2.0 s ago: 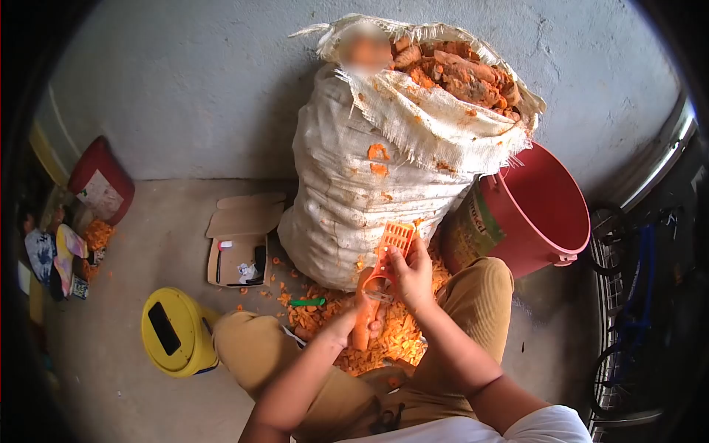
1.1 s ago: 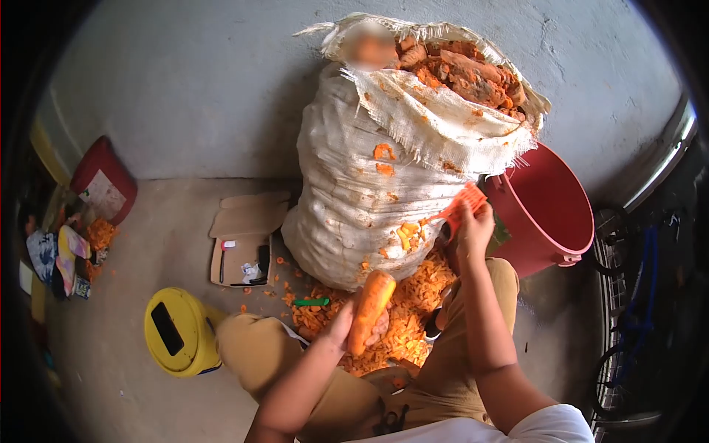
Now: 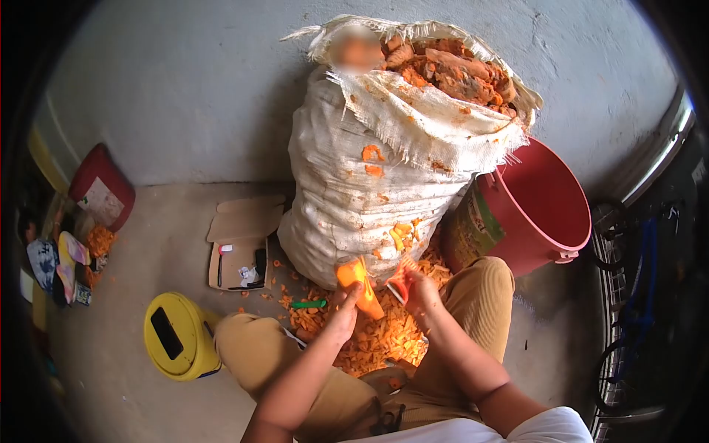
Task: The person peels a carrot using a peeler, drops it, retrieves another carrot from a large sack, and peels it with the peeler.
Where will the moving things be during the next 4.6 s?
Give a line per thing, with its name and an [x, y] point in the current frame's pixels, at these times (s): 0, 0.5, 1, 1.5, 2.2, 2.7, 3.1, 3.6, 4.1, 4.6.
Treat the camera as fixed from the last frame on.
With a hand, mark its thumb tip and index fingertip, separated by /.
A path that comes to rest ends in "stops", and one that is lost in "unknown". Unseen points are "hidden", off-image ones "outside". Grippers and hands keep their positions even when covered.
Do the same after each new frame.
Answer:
orange plastic peeler: [401, 282] [422, 266] [408, 259] [406, 257] [435, 231] [432, 236] [443, 233] [473, 207] [445, 247] [451, 230]
long tapered carrot: [360, 288] [399, 300] [377, 296] [375, 301] [388, 291] [390, 292] [395, 293] [395, 297] [392, 296] [402, 307]
left hand: [357, 283]/[364, 276] [396, 328]/[395, 292] [383, 316]/[374, 294] [383, 313]/[382, 297] [380, 309]/[387, 304] [372, 309]/[387, 307] [375, 305]/[398, 307] [371, 304]/[406, 311] [367, 301]/[407, 313] [378, 313]/[418, 324]
right hand: [407, 268]/[399, 266] [428, 253]/[416, 253] [409, 255]/[419, 243] [410, 251]/[421, 239] [441, 221]/[448, 218] [434, 228]/[444, 221] [446, 228]/[453, 220] [481, 199]/[487, 195] [452, 236]/[459, 224] [459, 220]/[456, 213]

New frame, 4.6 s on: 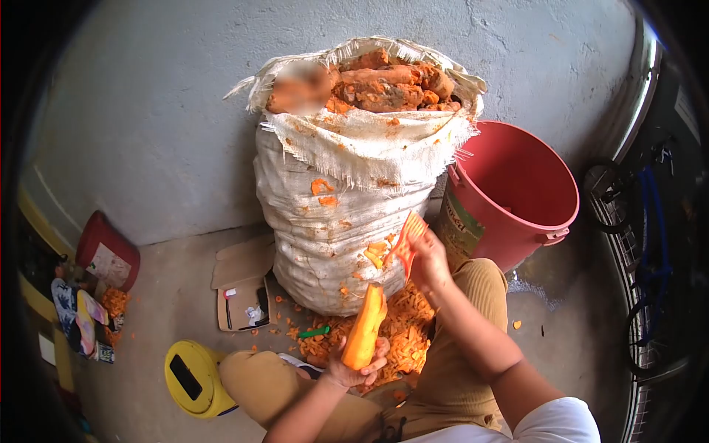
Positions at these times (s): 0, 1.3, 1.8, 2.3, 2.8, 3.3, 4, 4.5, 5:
orange plastic peeler: [405, 244] [371, 281] [371, 277] [393, 259] [400, 238] [404, 229] [374, 271] [403, 246] [364, 284]
left hand: [341, 335]/[384, 340] [368, 336]/[365, 322] [363, 343]/[372, 333] [362, 345]/[368, 326] [359, 342]/[381, 329] [340, 347]/[378, 344] [341, 337]/[372, 335] [372, 346]/[366, 325] [370, 330]/[360, 323]
right hand: [410, 232]/[409, 225] [372, 276]/[380, 264] [371, 270]/[378, 261] [398, 249]/[403, 240] [403, 232]/[408, 229] [410, 220]/[414, 218] [379, 262]/[382, 248] [410, 233]/[412, 231] [370, 272]/[377, 264]

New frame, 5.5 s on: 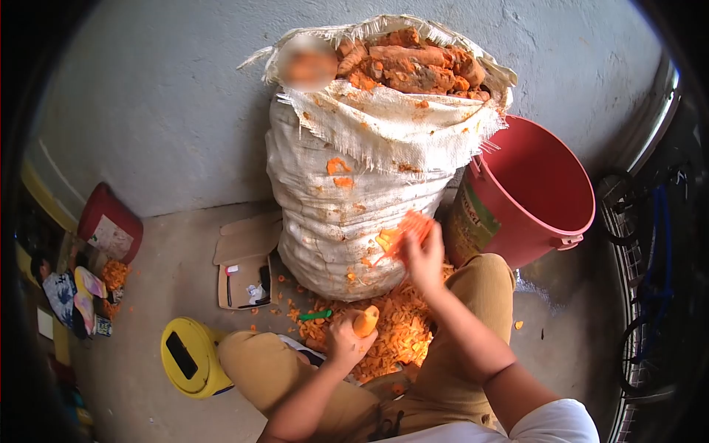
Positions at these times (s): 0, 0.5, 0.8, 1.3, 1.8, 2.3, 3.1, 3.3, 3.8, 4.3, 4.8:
orange plastic peeler: [405, 237] [413, 236] [427, 227] [426, 224] [425, 229] [372, 293] [374, 287] [391, 262] [366, 284] [412, 238] [416, 236]
long tapered carrot: [364, 322] [362, 320] [361, 325] [364, 325] [357, 332] [347, 322] [361, 327] [357, 322] [357, 318] [353, 314] [358, 325]
left hand: [374, 327]/[363, 317] [372, 325]/[362, 316] [372, 326]/[364, 320] [372, 326]/[364, 319] [368, 329]/[359, 321] [368, 319]/[356, 313] [372, 319]/[367, 302] [372, 321]/[365, 307] [372, 317]/[358, 298] [367, 318]/[352, 302] [372, 326]/[359, 312]
right hand: [411, 231]/[414, 227] [419, 230]/[422, 227] [432, 216]/[435, 213] [430, 216]/[432, 214] [430, 220]/[431, 219] [377, 280]/[363, 285] [378, 263]/[359, 272] [397, 241]/[391, 243] [373, 264]/[380, 266] [419, 228]/[424, 231] [424, 224]/[426, 225]

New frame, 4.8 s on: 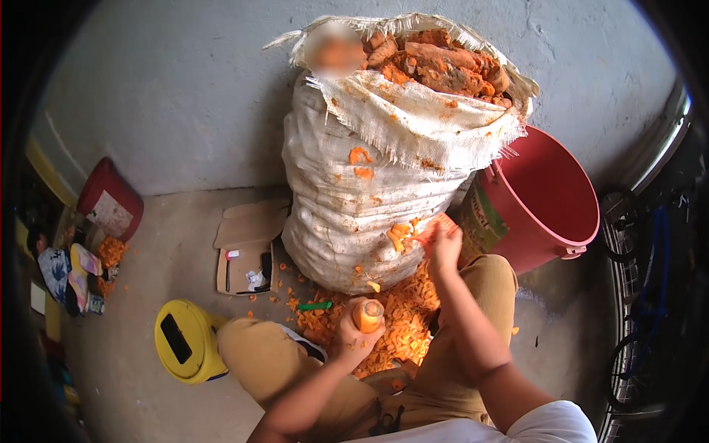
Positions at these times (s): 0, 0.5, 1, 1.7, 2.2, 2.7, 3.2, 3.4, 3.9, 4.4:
orange plastic peeler: [430, 233] [420, 236] [405, 241] [386, 268] [394, 259] [381, 270] [405, 249] [397, 257] [380, 268] [389, 265]
left hand: [383, 319]/[371, 304] [389, 328]/[381, 313] [393, 337]/[389, 316] [386, 316]/[379, 297] [378, 320]/[371, 305] [385, 321]/[382, 308] [379, 341]/[385, 322] [383, 324]/[380, 310] [388, 316]/[379, 300] [386, 318]/[374, 298]
right hand: [439, 222]/[439, 222] [427, 218]/[426, 218] [415, 227]/[414, 226] [393, 244]/[391, 242] [397, 235]/[396, 233] [385, 245]/[383, 244] [415, 230]/[411, 225] [406, 232]/[403, 230] [391, 245]/[389, 247] [394, 240]/[390, 237]

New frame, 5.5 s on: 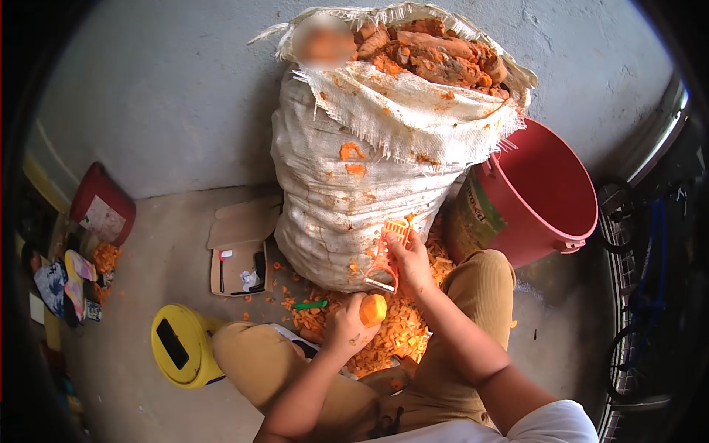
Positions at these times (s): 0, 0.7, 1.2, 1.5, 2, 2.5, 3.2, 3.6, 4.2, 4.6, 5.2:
orange plastic peeler: [388, 254] [416, 229] [421, 230] [402, 249] [402, 266] [421, 271] [417, 286] [422, 259] [399, 277] hidden hidden
long tapered carrot: [372, 310] [362, 313] [381, 329] [356, 321] [348, 320] [378, 341] [586, 166] hidden hidden hidden hidden
left hand: [378, 316]/[366, 299] [370, 318]/[355, 301] [391, 335]/[381, 321] [345, 294]/[368, 294] [334, 290]/[365, 296] [400, 322]/[395, 332] [585, 155]/[575, 114] [362, 10]/[363, 18] [349, 22]/[340, 22] [338, 30]/[330, 27] [337, 37]/[331, 34]
right hand: [390, 235]/[392, 235] [420, 218]/[425, 216] [422, 220]/[426, 220] [407, 232]/[410, 229] [403, 251]/[406, 242] [419, 268]/[426, 260] [421, 279]/[424, 268] [421, 254]/[414, 242] [392, 271]/[383, 268] [398, 260]/[385, 255] [400, 252]/[390, 248]

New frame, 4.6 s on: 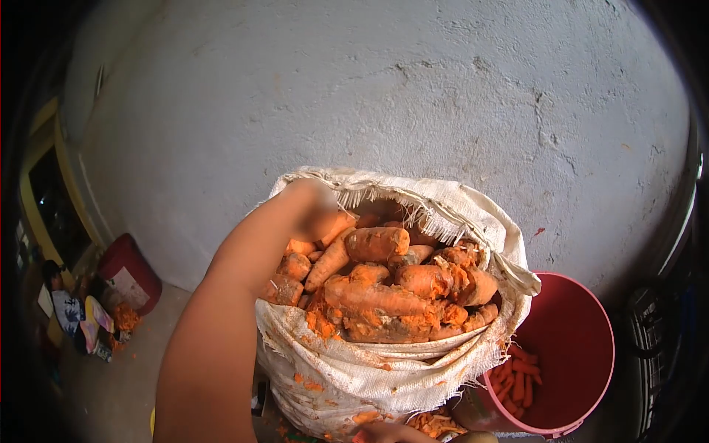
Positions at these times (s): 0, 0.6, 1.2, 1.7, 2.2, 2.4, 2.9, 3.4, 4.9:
thick carrot with a dark end: [299, 246] [299, 246] [299, 246] [299, 246] [261, 257] [225, 381] outside outside outside
left hand: [313, 211]/[308, 203] [319, 213]/[315, 205] [321, 211]/[319, 204] [306, 199]/[309, 188] [254, 273]/[256, 237] [214, 397]/[193, 344] outside outside outside
right hand: [364, 442]/[355, 433] [368, 435]/[362, 427] [369, 430]/[362, 423] [369, 433]/[363, 427] outside/[354, 434] outside/[365, 441] outside outside outside

